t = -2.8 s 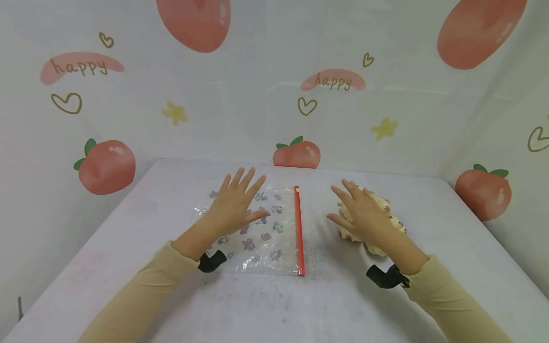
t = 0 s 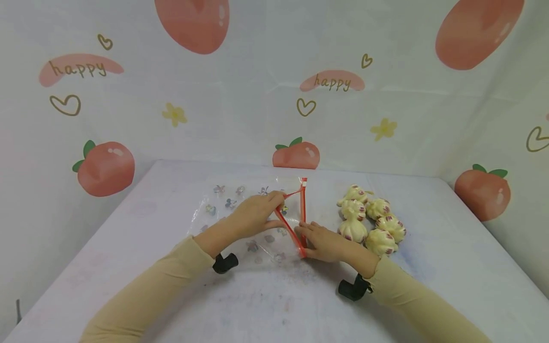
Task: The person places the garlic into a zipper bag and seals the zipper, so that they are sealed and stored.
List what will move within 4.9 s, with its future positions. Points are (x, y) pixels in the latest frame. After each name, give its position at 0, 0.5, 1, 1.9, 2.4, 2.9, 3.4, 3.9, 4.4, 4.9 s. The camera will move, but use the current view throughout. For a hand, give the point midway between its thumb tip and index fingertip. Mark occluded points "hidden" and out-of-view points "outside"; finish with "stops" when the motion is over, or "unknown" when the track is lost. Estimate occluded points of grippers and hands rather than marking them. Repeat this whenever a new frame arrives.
white garlic bulb with purple spots: (353, 231) (353, 231) (353, 231) (353, 231) (352, 230) (351, 228) (349, 221) (341, 216) (330, 213) (320, 213)
right hand: (296, 242) (296, 242) (311, 225) (350, 228) (349, 231) (350, 228) (349, 221) (341, 215) (329, 213) (317, 212)

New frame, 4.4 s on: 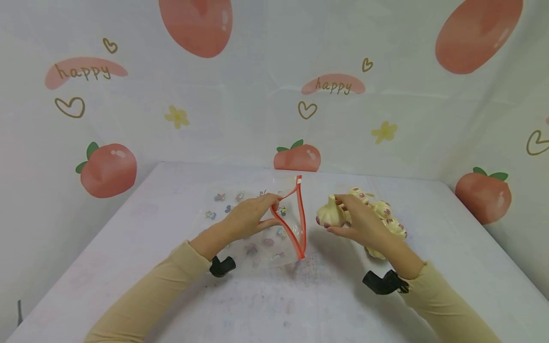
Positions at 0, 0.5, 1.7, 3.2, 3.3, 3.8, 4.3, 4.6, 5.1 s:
white garlic bulb with purple spots: (331, 215) (321, 215) (305, 221) (294, 227) (294, 227) (295, 228) (292, 229) (290, 227) (287, 222)
left hand: (276, 219) (276, 219) (279, 217) (279, 211) (279, 210) (274, 207) (274, 204) (272, 203) (269, 198)
right hand: (330, 215) (319, 214) (301, 221) (292, 226) (292, 226) (292, 227) (293, 225) (294, 224) (310, 211)

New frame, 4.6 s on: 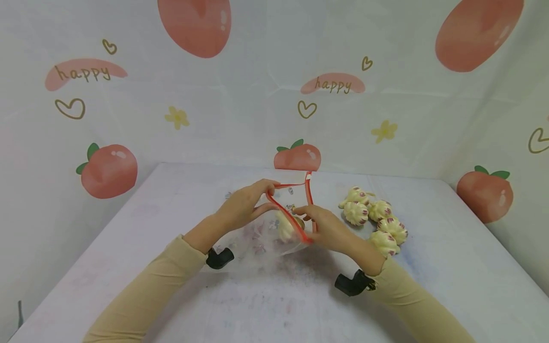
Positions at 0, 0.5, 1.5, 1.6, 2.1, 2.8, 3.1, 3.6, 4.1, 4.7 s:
white garlic bulb with purple spots: (290, 227) (286, 222) (277, 217) (277, 217) (276, 221) stops
white garlic bulb with purple spots: (355, 213) (355, 213) (355, 213) (355, 213) (355, 212) (354, 212) (354, 212) (354, 211) (355, 206) (354, 199)
left hand: (272, 202) (269, 198) (265, 190) (265, 190) (264, 194) stops
right hand: (294, 224) (310, 210) (349, 200) (352, 200) (355, 206) (351, 210) (352, 212) (353, 211) (354, 205) (355, 197)

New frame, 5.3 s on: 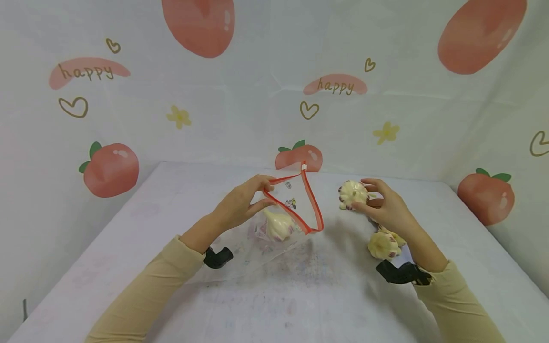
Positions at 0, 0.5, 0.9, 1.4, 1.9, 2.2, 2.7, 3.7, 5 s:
white garlic bulb with purple spots: (353, 194) (346, 193) (338, 197) (328, 202) (323, 204) (320, 206) (314, 209) (307, 214) (298, 220)
left hand: (268, 199) (270, 199) (271, 201) (271, 199) (272, 199) (273, 200) (274, 199) (277, 202) (280, 203)
right hand: (355, 193) (350, 193) (341, 197) (330, 203) (326, 205) (322, 207) (316, 210) (308, 212) (302, 218)

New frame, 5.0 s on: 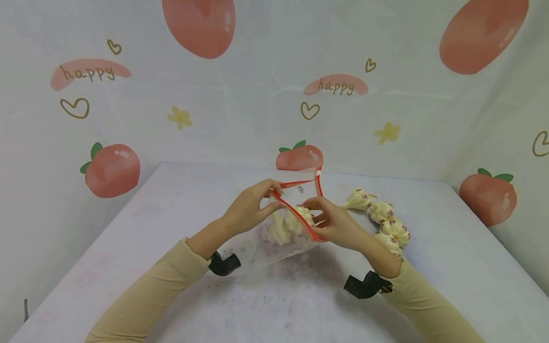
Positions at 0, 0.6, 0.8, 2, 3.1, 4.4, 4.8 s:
white garlic bulb with purple spots: (279, 229) (274, 229) (272, 229) (268, 232) (262, 233) stops
white garlic bulb with purple spots: (298, 220) (293, 222) (292, 224) (293, 224) (285, 224) stops
left hand: (281, 203) (282, 202) (282, 202) (273, 196) (266, 196) stops
right hand: (303, 219) (299, 222) (299, 222) (317, 210) (351, 213) (389, 232) (386, 242)

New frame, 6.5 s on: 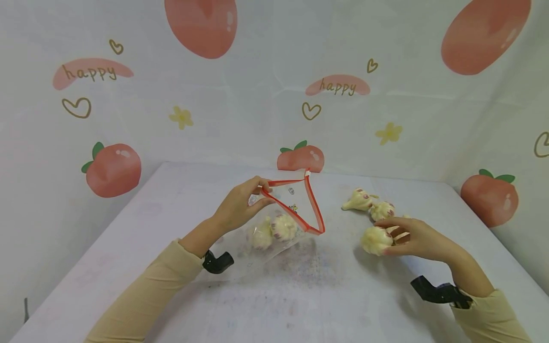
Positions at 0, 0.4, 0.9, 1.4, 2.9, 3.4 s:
white garlic bulb with purple spots: (377, 241) (373, 235) (369, 227) (365, 223) (341, 211) (332, 207)
right hand: (380, 240) (377, 235) (374, 228) (369, 225) (345, 212) (336, 208)

